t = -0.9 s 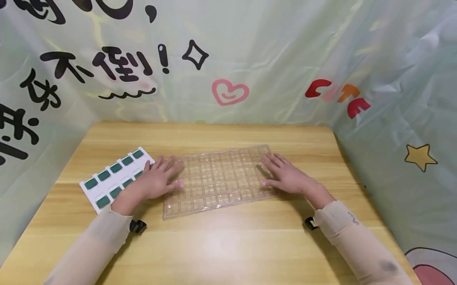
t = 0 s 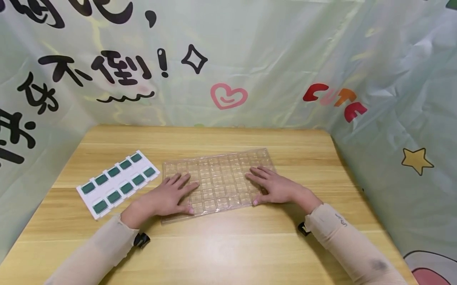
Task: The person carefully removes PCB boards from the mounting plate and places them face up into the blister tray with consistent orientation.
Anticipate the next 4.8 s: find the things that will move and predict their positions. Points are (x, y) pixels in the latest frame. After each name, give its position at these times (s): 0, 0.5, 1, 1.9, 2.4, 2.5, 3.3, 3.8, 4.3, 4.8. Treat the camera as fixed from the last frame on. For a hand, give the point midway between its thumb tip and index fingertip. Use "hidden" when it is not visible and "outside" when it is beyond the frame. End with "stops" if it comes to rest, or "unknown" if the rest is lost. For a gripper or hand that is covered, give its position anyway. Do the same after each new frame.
clear plastic blister tray: (218, 183) (221, 182) (228, 180) (239, 177) (248, 176) (249, 176) (258, 174) (262, 175) (266, 175) (271, 177)

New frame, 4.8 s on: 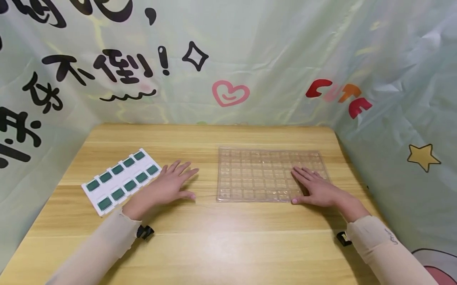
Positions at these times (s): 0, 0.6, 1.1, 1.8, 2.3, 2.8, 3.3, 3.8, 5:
white PCB mounting plate: (122, 181) (122, 181) (122, 181) (122, 181) (121, 181) (123, 180) (132, 177) (141, 176) (158, 173)
small green PCB board: (139, 156) (139, 156) (139, 156) (139, 156) (138, 157) (140, 156) (150, 155) (158, 155) (176, 155)
left hand: (201, 183) (171, 181) (147, 185) (133, 188) (132, 189) (134, 189) (142, 187) (150, 187) (166, 185)

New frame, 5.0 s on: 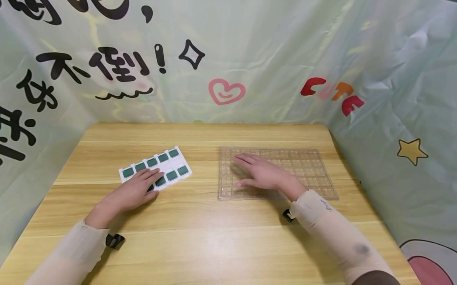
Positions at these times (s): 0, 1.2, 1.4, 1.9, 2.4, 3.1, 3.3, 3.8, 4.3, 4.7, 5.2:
white PCB mounting plate: (156, 171) (163, 170) (164, 170) (164, 171) (164, 170) (165, 171) (167, 171) (172, 170) (179, 169) (185, 170) (190, 171)
small green PCB board: (174, 153) (182, 154) (182, 153) (182, 154) (182, 153) (184, 154) (186, 153) (191, 153) (200, 154) (207, 155) (212, 158)
left hand: (163, 183) (167, 183) (165, 183) (162, 184) (161, 184) (159, 187) (158, 187) (163, 184) (170, 181) (176, 181) (180, 181)
right hand: (239, 171) (204, 172) (198, 172) (186, 173) (179, 177) (184, 176) (186, 176) unknown

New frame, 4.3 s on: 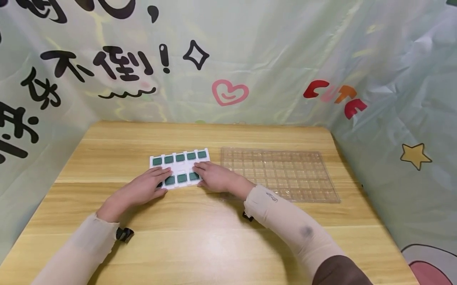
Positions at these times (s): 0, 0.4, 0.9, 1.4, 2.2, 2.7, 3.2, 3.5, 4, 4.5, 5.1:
clear plastic blister tray: (275, 174) (275, 174) (275, 174) (281, 175) (281, 175) (281, 176) (281, 176) (281, 176) (282, 180) stops
white PCB mounting plate: (181, 169) (187, 170) (192, 171) (196, 173) (195, 174) stops
small green PCB board: (202, 154) (209, 156) (214, 159) (219, 162) (217, 163) stops
left hand: (172, 181) (177, 181) (182, 181) (186, 183) (185, 185) (184, 185) (183, 185) (184, 186) (185, 185) (181, 187) (181, 187)

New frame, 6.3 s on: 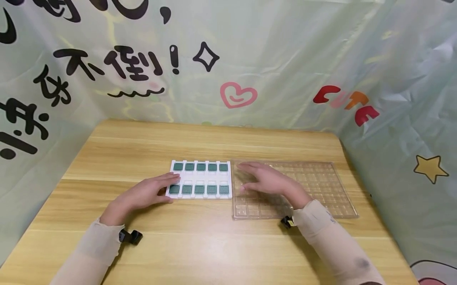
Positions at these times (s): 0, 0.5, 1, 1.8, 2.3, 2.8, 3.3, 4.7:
small green PCB board: (224, 167) (224, 167) (224, 167) (224, 167) (224, 166) (225, 166) (233, 161) (249, 164)
right hand: (243, 177) (229, 168) (224, 167) (224, 168) (224, 168) (225, 167) (234, 163) (252, 165)

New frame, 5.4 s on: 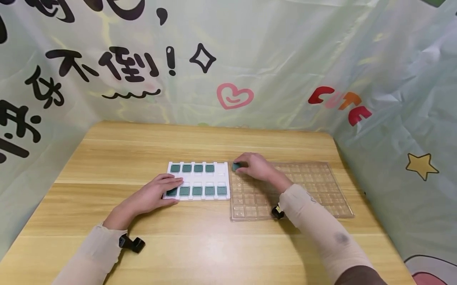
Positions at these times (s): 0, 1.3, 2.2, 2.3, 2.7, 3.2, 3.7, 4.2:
right hand: (237, 167) (233, 168) (225, 188) (224, 190) (224, 194) stops

